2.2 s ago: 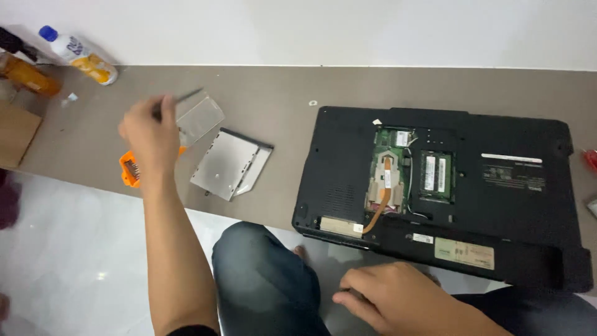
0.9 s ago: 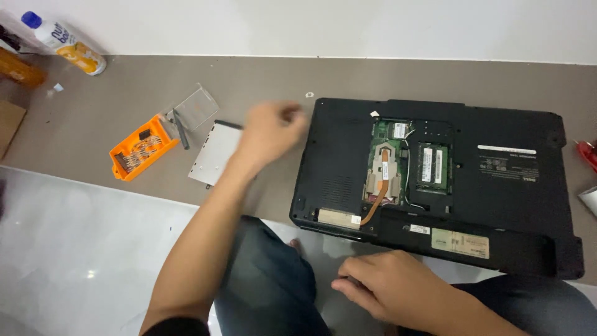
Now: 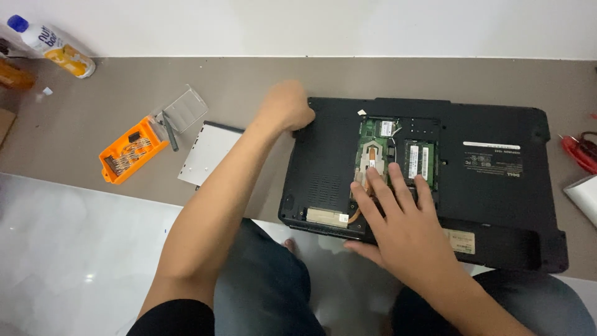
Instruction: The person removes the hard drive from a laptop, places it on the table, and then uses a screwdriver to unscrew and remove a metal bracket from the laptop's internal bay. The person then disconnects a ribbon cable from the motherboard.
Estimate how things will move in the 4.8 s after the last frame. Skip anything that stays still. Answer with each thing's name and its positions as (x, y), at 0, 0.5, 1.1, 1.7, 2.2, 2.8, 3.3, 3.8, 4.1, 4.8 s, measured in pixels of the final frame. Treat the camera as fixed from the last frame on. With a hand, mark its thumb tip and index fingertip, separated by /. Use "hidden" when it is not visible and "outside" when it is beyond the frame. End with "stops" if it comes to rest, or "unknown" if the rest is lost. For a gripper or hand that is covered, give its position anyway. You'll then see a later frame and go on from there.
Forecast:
hard drive in perforated caddy: hidden (291, 114) (270, 112) (212, 157) (217, 156) (246, 111) (241, 82) (247, 71) (244, 78) (244, 78)
silver optical drive: (215, 155) (215, 155) (215, 155) (215, 155) (216, 164) (251, 112) (253, 87) (255, 85) (248, 87) (248, 87)
left hand: (297, 113)/(298, 121) (288, 108)/(282, 125) (258, 100)/(257, 104) (187, 158)/(183, 168) (246, 182)/(196, 146) (262, 120)/(226, 120) (265, 79)/(221, 87) (267, 64)/(218, 77) (342, 182)/(317, 135) (298, 156)/(290, 151)
right hand: (346, 249)/(355, 186) (346, 249)/(355, 185) (362, 254)/(356, 186) (359, 250)/(355, 188) (358, 251)/(355, 188) (357, 249)/(353, 189) (357, 249)/(354, 188) (357, 253)/(353, 189) (450, 236)/(480, 164) (524, 208)/(549, 189)

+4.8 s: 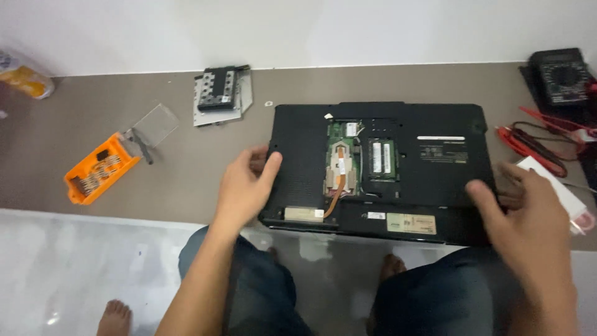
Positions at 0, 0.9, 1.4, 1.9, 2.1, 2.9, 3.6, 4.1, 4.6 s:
black laptop: (381, 170) (381, 168) (381, 167) (377, 168) (380, 169) (385, 164) (383, 161) (383, 156) (381, 156)
left hand: (275, 155)/(268, 152) (265, 156)/(276, 152) (266, 165)/(272, 157) (268, 175)/(263, 185) (291, 184)/(259, 155) (343, 232)/(340, 175) (346, 237)/(330, 196) (347, 237)/(326, 196) (380, 242)/(366, 180)
right hand: (471, 185)/(490, 167) (493, 156)/(487, 171) (496, 158)/(505, 163) (489, 172)/(492, 189) (495, 182)/(498, 184) (456, 246)/(502, 233) (471, 235)/(504, 227) (478, 221)/(506, 209) (479, 218)/(505, 205)

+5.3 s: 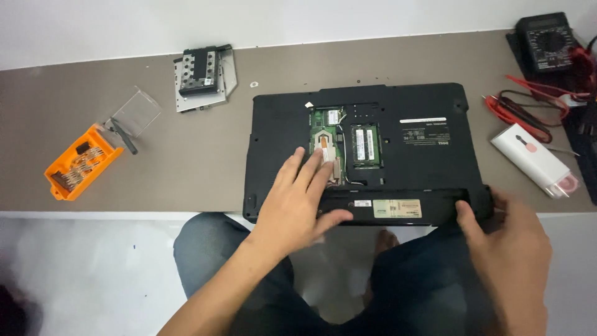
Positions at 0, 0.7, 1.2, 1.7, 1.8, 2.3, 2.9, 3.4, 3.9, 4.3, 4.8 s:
gray precision screwdriver: (123, 135) (123, 135) (123, 135) (130, 137) (131, 138) (122, 133) (346, 209) (338, 105) (272, 95) (280, 107) (294, 110)
black laptop: (364, 153) (364, 151) (363, 153) (373, 158) (375, 157) (376, 159) (363, 150) stops
left hand: (354, 218)/(333, 164) (350, 213)/(330, 164) (347, 217)/(330, 166) (124, 149)/(96, 157) (121, 150)/(105, 159) (129, 137)/(132, 149) (334, 208)/(339, 198) (342, 99)/(344, 94) (261, 89)/(273, 87) (274, 99)/(277, 99) (289, 104)/(293, 103)
right hand: (462, 207)/(490, 194) (458, 210)/(483, 205) (456, 204)/(484, 204) (461, 202)/(495, 202) (463, 201)/(492, 204) (464, 200)/(487, 198) (404, 206)/(385, 207) (386, 99)/(392, 135) (463, 108)/(479, 85) (433, 119)/(452, 87) (432, 120)/(446, 89)

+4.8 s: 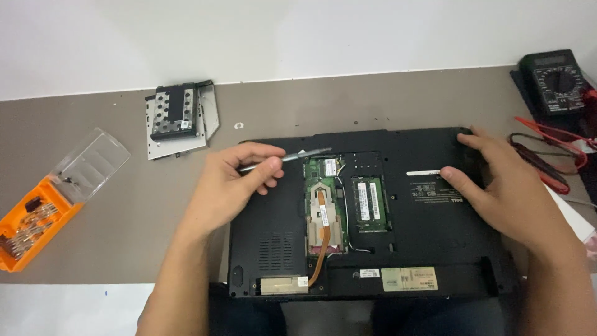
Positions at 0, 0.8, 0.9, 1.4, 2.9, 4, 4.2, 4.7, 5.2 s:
gray precision screwdriver: (285, 159) (170, 184) (180, 204) (195, 203) hidden (188, 198) stops
left hand: (278, 162)/(284, 159) (174, 186)/(182, 180) (185, 204)/(185, 198) (187, 203)/(187, 199) (212, 207)/(202, 188) (314, 160)/(314, 151) (313, 160)/(313, 156) (313, 160)/(315, 163) (313, 155)/(316, 163)

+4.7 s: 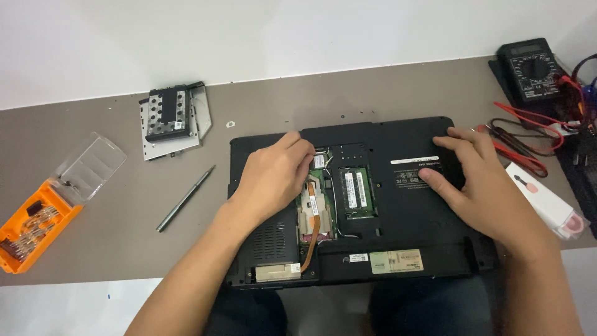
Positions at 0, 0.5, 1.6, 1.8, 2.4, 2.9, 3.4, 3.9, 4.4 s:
left hand: (305, 156)/(307, 159) (304, 152)/(308, 159) (309, 152)/(316, 159) (302, 153)/(306, 159) (309, 165)/(302, 166) (303, 144)/(311, 157) (315, 148)/(312, 158) (300, 149)/(299, 161) (305, 160)/(300, 176)

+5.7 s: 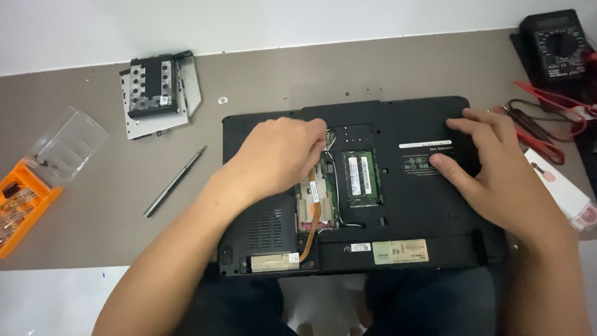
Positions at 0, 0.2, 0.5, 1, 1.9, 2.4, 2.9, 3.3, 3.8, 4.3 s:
thin white cable: (336, 181) (336, 181) (338, 180) (338, 180) (337, 174) (337, 181) (345, 168) stops
left hand: (313, 142)/(306, 151) (314, 138)/(307, 152) (310, 132)/(306, 145) (312, 138)/(301, 152) (300, 153)/(293, 162) (300, 157)/(296, 174) (306, 203)/(302, 205) (316, 193)/(312, 199) (301, 154)/(302, 165) (298, 153)/(298, 163)

